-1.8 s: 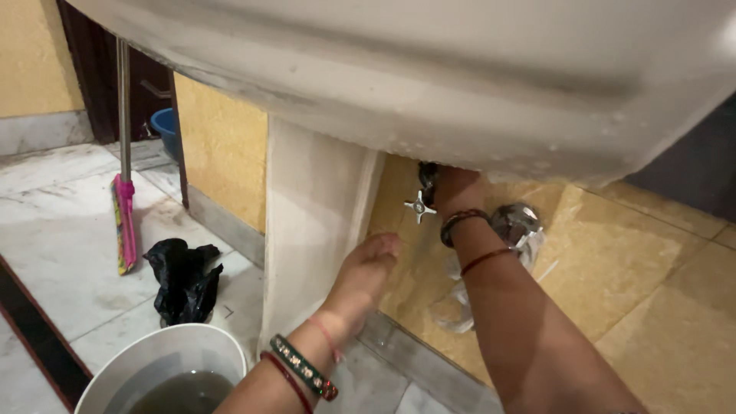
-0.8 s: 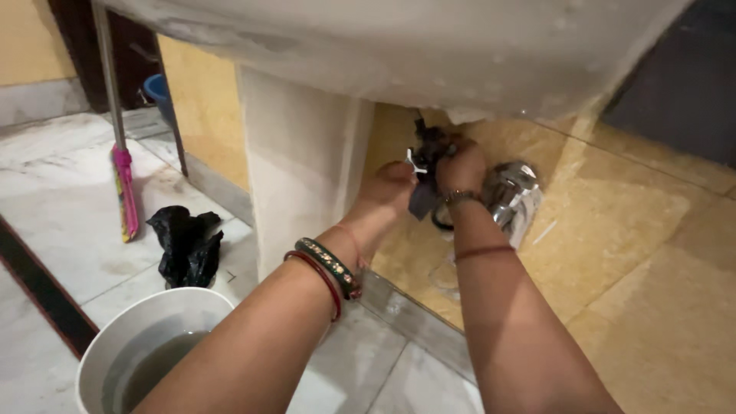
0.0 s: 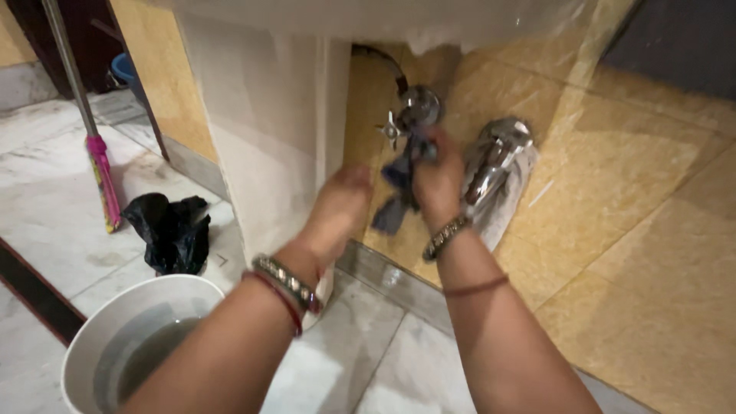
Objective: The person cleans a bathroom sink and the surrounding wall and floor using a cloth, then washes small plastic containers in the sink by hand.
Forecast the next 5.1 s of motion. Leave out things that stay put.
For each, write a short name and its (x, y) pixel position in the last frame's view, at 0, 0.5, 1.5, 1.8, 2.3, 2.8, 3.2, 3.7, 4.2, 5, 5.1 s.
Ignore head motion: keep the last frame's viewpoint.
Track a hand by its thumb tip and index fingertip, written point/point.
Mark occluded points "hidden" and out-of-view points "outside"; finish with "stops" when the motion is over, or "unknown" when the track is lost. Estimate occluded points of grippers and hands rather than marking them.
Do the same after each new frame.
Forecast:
blue-grey cloth bunched with green scouring pad: (404, 178) (399, 211) (521, 126) (516, 117) (507, 101) (498, 84) (492, 87) (502, 84) (490, 137) (539, 118) (564, 124)
left hand: (367, 178)/(373, 180) (361, 220)/(403, 237) (412, 141)/(409, 166) (413, 153)/(420, 174) (425, 153)/(431, 157) (445, 107)/(440, 122) (471, 100)/(465, 119) (465, 115)/(482, 143) (449, 165)/(471, 175) (468, 193)/(474, 193) (478, 218)/(481, 213)
right hand: (421, 156)/(420, 136) (414, 196)/(408, 178) (462, 65)/(451, 57) (475, 73)/(462, 60) (506, 78)/(488, 58) (500, 82)/(481, 69) (489, 103)/(474, 92) (517, 76)/(501, 64) (486, 125)/(490, 123) (540, 116)/(530, 118) (559, 132)/(551, 119)

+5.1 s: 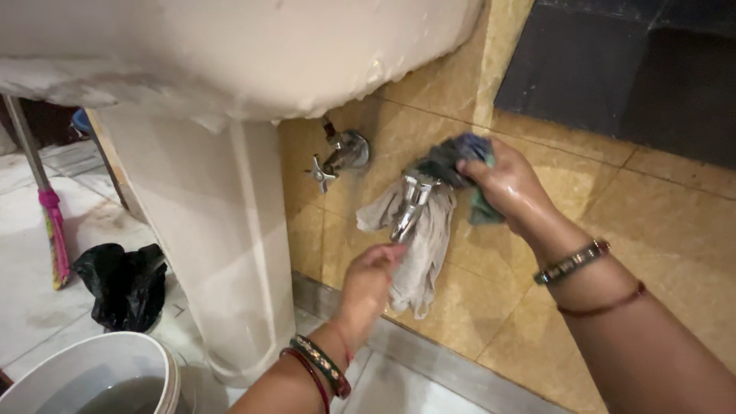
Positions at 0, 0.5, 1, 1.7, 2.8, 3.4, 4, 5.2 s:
blue-grey cloth bunched with green scouring pad: (462, 164) (474, 287) (522, 235) (418, 159) (431, 255) (436, 215) (428, 236) (446, 233)
off-white rag: (416, 247) (477, 261) hidden hidden hidden hidden hidden hidden
left hand: (398, 259)/(402, 254) (469, 331)/(474, 318) (439, 293)/(435, 281) (395, 266)/(399, 251) (406, 251)/(421, 247) (369, 263)/(381, 260) (372, 256)/(388, 256) (371, 252)/(398, 254)
right hand: (457, 173)/(452, 160) (487, 288)/(478, 273) (527, 241)/(532, 219) (417, 197)/(423, 170) (434, 257)/(438, 245) (442, 217)/(436, 200) (421, 226)/(432, 210) (427, 226)/(440, 202)

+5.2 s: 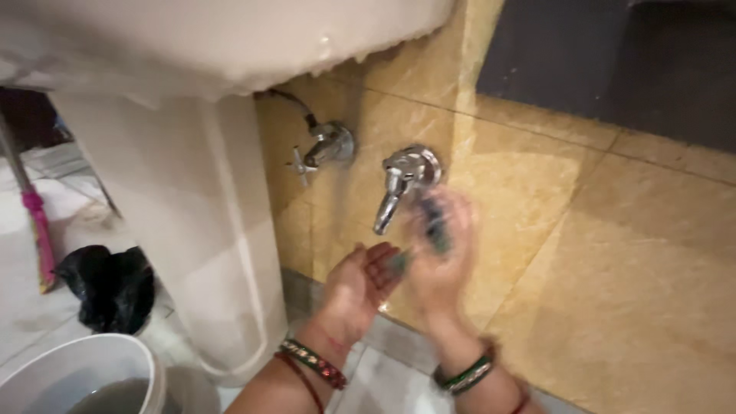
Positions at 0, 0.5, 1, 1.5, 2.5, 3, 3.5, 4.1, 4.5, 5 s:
blue-grey cloth bunched with green scouring pad: (430, 222) (455, 222) (475, 221) (729, 178) (642, 137) outside (565, 171) (659, 243) (561, 284) (448, 330)
left hand: (358, 245)/(386, 246) (350, 258)/(376, 260) (378, 251)/(406, 255) (478, 257)/(507, 269) (487, 218)/(502, 217) (503, 248)/(515, 247) (475, 243)/(486, 240) (438, 308)/(451, 306) (436, 333)/(447, 330) (445, 356)/(444, 341)
right hand: (410, 215)/(423, 190) (359, 164)/(374, 158) (464, 168)/(461, 186) (683, 183)/outside (585, 145)/(599, 123) outside (552, 190)/(545, 183) (602, 263)/(613, 257) (466, 343)/(463, 337) (471, 294)/(460, 294)

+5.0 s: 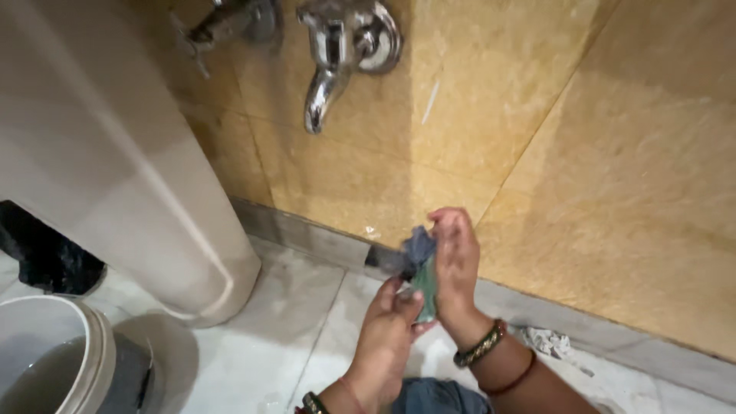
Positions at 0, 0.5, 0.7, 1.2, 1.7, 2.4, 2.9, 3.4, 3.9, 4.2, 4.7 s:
blue-grey cloth bunched with green scouring pad: (416, 267) (427, 258) (567, 126) (428, 206) (349, 241) (395, 248) (441, 226) (659, 228) (662, 255) (641, 327) (547, 189)
left hand: (414, 296)/(415, 278) (415, 265)/(427, 226) (428, 263)/(432, 225) (380, 288)/(384, 274) (328, 275)/(334, 268) (325, 297)/(330, 289) (423, 289)/(423, 281) (461, 312)/(460, 304) (523, 317)/(515, 304) (556, 323)/(549, 309) (507, 270)/(495, 250)
right hand: (442, 221)/(429, 222) (438, 273)/(433, 236) (543, 148)/(551, 119) (445, 235)/(421, 211) (352, 252)/(330, 230) (407, 276)/(386, 254) (453, 248)/(430, 231) (612, 254)/(644, 235) (588, 271)/(674, 268) (583, 311)/(671, 324) (534, 207)/(564, 174)

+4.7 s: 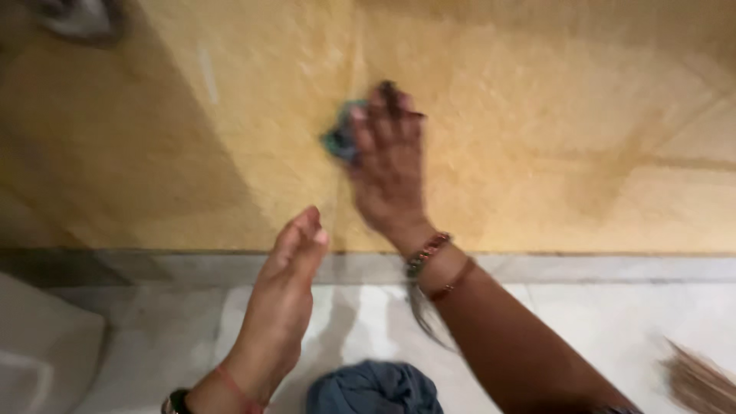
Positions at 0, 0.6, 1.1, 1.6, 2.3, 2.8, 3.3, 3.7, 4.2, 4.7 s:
blue-grey cloth bunched with green scouring pad: (357, 129) hidden hidden outside outside outside outside outside (84, 246) outside
left hand: (320, 233)/(318, 210) outside unknown

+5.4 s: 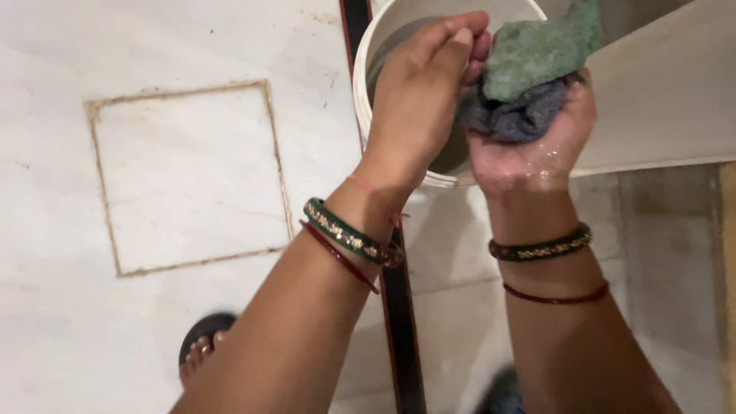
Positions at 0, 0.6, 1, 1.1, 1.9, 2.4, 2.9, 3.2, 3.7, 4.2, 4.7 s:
right hand: (570, 53)/(529, 31) outside unknown

